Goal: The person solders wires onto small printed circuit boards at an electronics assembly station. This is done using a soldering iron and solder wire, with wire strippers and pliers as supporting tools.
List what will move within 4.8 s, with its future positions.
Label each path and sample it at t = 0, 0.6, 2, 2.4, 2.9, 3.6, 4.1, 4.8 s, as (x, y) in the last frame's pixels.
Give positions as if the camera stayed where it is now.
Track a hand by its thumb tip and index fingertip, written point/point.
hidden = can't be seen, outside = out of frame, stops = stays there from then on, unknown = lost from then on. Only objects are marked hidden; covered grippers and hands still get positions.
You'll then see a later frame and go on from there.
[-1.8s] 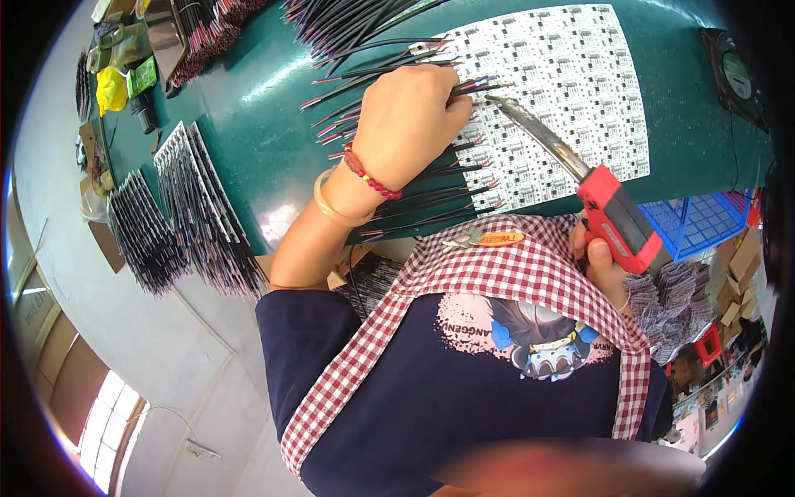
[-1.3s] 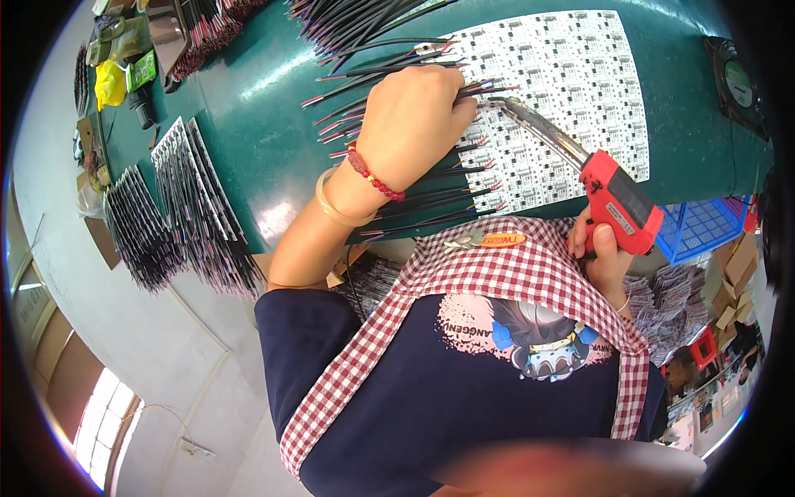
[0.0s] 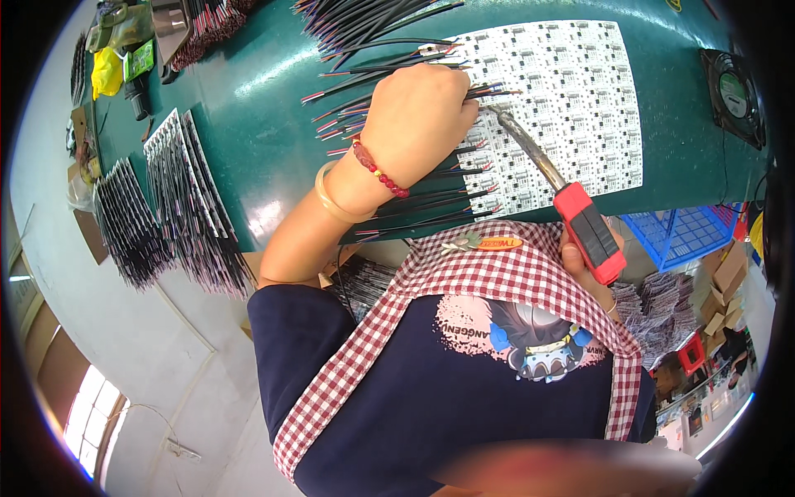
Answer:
red soldering gun: (574, 206) (574, 205) (583, 205) (603, 211) (638, 166) (629, 160) (585, 176) (599, 185)
white circuit board panel: (550, 114) (550, 114) (550, 114) (550, 114) (550, 114) (527, 73) (542, 85) (542, 85)
small bunch of black wires: (473, 92) (475, 91) (483, 102) (480, 101) (471, 90) (443, 82) (465, 88) (470, 88)
left hand: (469, 102)/(449, 98) (465, 100)/(449, 103) (468, 111)/(457, 110) (465, 110)/(454, 110) (467, 99)/(454, 91) (442, 82)/(440, 71) (455, 97)/(450, 92) (460, 95)/(451, 93)
right hand: (558, 246)/(567, 220) (560, 244)/(566, 226) (567, 248)/(564, 233) (581, 249)/(571, 228) (642, 207)/(609, 170) (639, 211)/(599, 164) (579, 227)/(573, 186) (593, 237)/(581, 193)

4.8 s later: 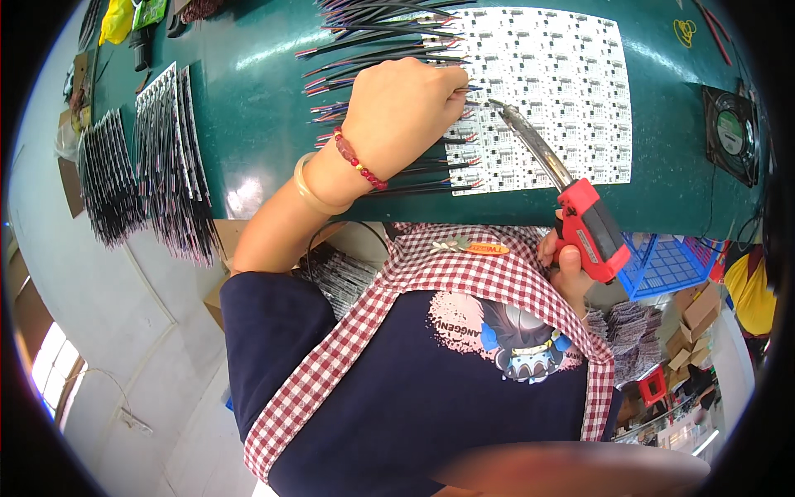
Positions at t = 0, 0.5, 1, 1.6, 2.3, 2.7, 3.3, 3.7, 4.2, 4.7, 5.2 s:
red soldering gun: (579, 204) (571, 205) (565, 204) (607, 217) (570, 215) (561, 222) (570, 226) (566, 224) (575, 227) (591, 226) (603, 236)
small bunch of black wires: (467, 89) (476, 96) (475, 98) (453, 89) (468, 114) (474, 112) (474, 114) (483, 124) (475, 123) (479, 120) (465, 121)
left hand: (456, 94)/(447, 90) (465, 103)/(457, 98) (466, 103)/(457, 98) (449, 103)/(441, 90) (467, 123)/(450, 115) (467, 120)/(449, 116) (467, 125)/(453, 118) (470, 126)/(460, 122) (469, 130)/(459, 122) (464, 123)/(456, 116) (462, 128)/(458, 126)
right hand: (567, 253)/(560, 208) (558, 250)/(552, 219) (551, 243)/(543, 240) (594, 259)/(580, 214) (555, 258)/(546, 251) (539, 262)/(539, 248) (549, 266)/(546, 251) (546, 266)/(545, 246) (558, 270)/(548, 251) (575, 272)/(564, 230) (593, 282)/(578, 232)

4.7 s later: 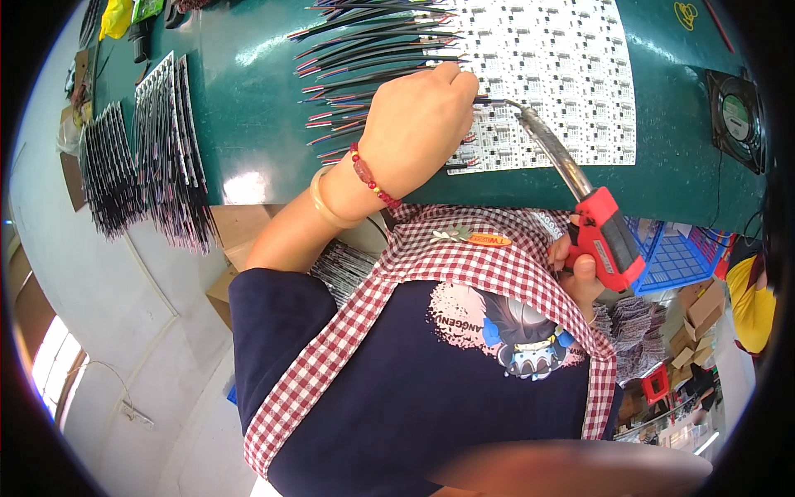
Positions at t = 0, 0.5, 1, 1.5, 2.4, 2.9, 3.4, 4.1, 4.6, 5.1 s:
red soldering gun: (598, 214) (610, 224) (584, 212) (594, 218) (581, 219) (597, 205) (588, 205) (584, 210) (609, 223) (589, 217)
small bunch of black wires: (478, 101) (463, 99) (466, 106) (472, 106) (480, 117) (479, 118) (475, 112) (477, 114) (460, 111) (473, 128)
left hand: (463, 104)/(455, 97) (460, 106)/(455, 104) (460, 113)/(452, 109) (464, 114)/(453, 109) (471, 118)/(461, 115) (469, 120)/(460, 117) (464, 115)/(454, 113) (467, 118)/(458, 115) (453, 116)/(456, 107) (464, 131)/(458, 126)
right hand: (582, 261)/(570, 218) (600, 272)/(585, 221) (574, 260)/(560, 237) (578, 265)/(561, 246) (566, 268)/(562, 238) (603, 249)/(576, 224) (590, 249)/(566, 253) (577, 257)/(564, 239) (602, 269)/(586, 225) (583, 266)/(567, 240)

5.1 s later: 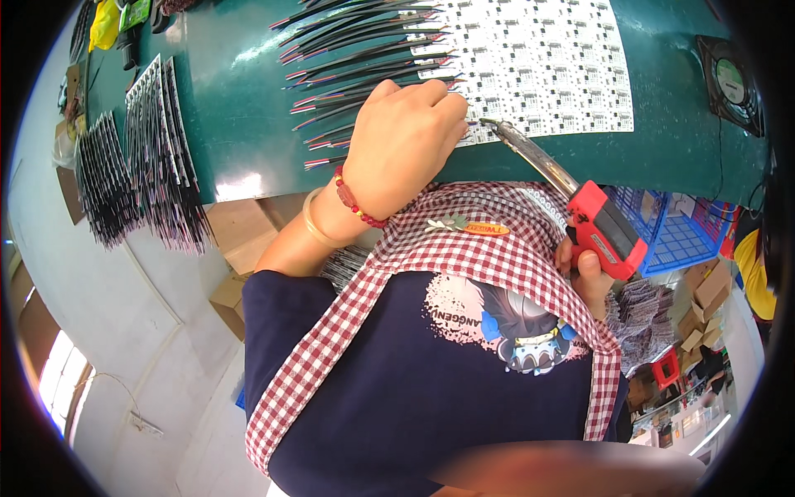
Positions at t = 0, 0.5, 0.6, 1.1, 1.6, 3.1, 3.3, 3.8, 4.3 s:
red soldering gun: (589, 206) (573, 214) (576, 213) (577, 212) (584, 214) (697, 158) (679, 115) (681, 149) (687, 145)
left hand: (458, 125)/(451, 121) (459, 124)/(449, 123) (458, 123)/(449, 124) (458, 117)/(445, 120) (459, 120)/(449, 122) (459, 80)/(446, 74) outside outside outside
right hand: (585, 256)/(568, 230) (559, 258)/(561, 233) (562, 260)/(560, 240) (561, 259)/(559, 244) (572, 261)/(560, 241) (692, 198)/(660, 140) (679, 153)/(647, 106) (676, 181)/(650, 139) (681, 179)/(659, 142)

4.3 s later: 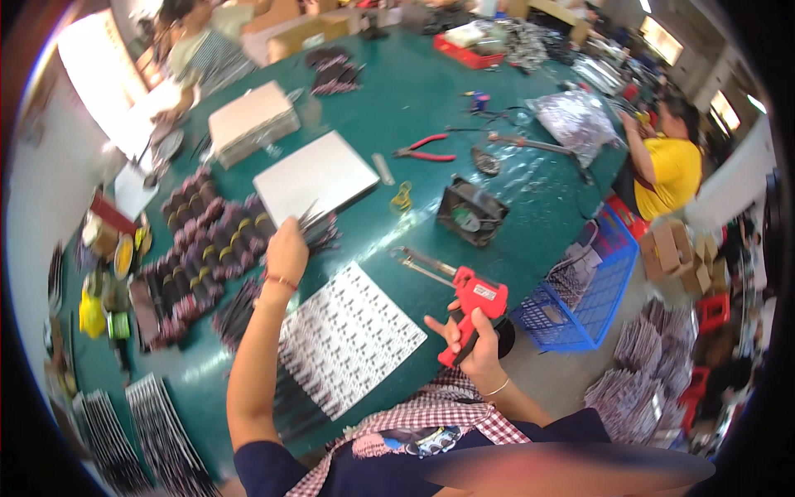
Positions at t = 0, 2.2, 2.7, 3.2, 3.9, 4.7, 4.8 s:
red soldering gun: (470, 288) (552, 214) (355, 302) (362, 304) (360, 313) (362, 313) (366, 308)
bunch of black red-tipped wires: (304, 221) (287, 309) stops
left hand: (295, 230)/(296, 229) (290, 322)/(279, 319) stops
right hand: (481, 306)/(456, 306) (550, 232)/(530, 227) (368, 325)/(368, 328) (371, 331)/(371, 335) stops

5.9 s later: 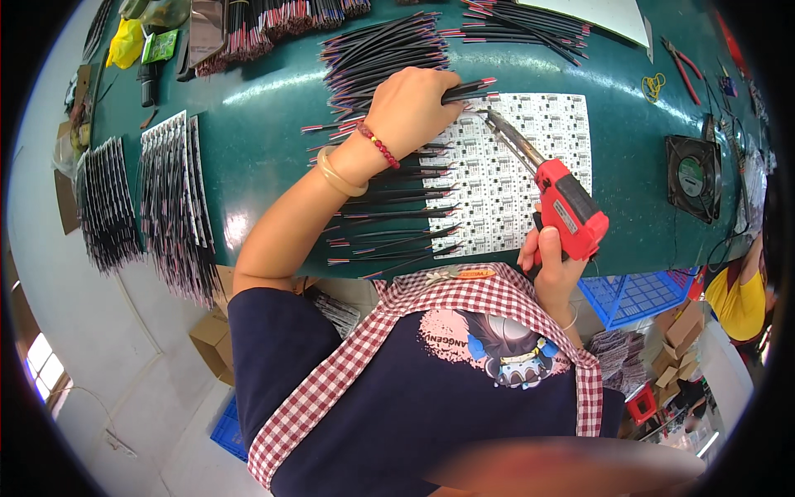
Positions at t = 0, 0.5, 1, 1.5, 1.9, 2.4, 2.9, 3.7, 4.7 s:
red soldering gun: (554, 183) (550, 180) (603, 188) (594, 194) (572, 188) (562, 182) (570, 184) (557, 188) (561, 194)
bunch of black red-tipped wires: (455, 93) (457, 91) (456, 81) (443, 126) (446, 121) (444, 116) (448, 114) stops
left hand: (457, 106)/(452, 93) (458, 105)/(451, 92) (453, 97)/(439, 88) (443, 135)/(438, 122) (457, 127)/(444, 118) (451, 122)/(431, 123) (452, 124)/(436, 124) (455, 119)/(434, 119) (458, 123)/(444, 114)
right hand: (546, 224)/(538, 212) (540, 223)/(532, 234) (606, 225)/(576, 201) (598, 235)/(572, 209) (576, 228)/(556, 210) (560, 223)/(552, 243) (562, 227)/(555, 246) (553, 230)/(549, 240) (557, 235)/(550, 251)

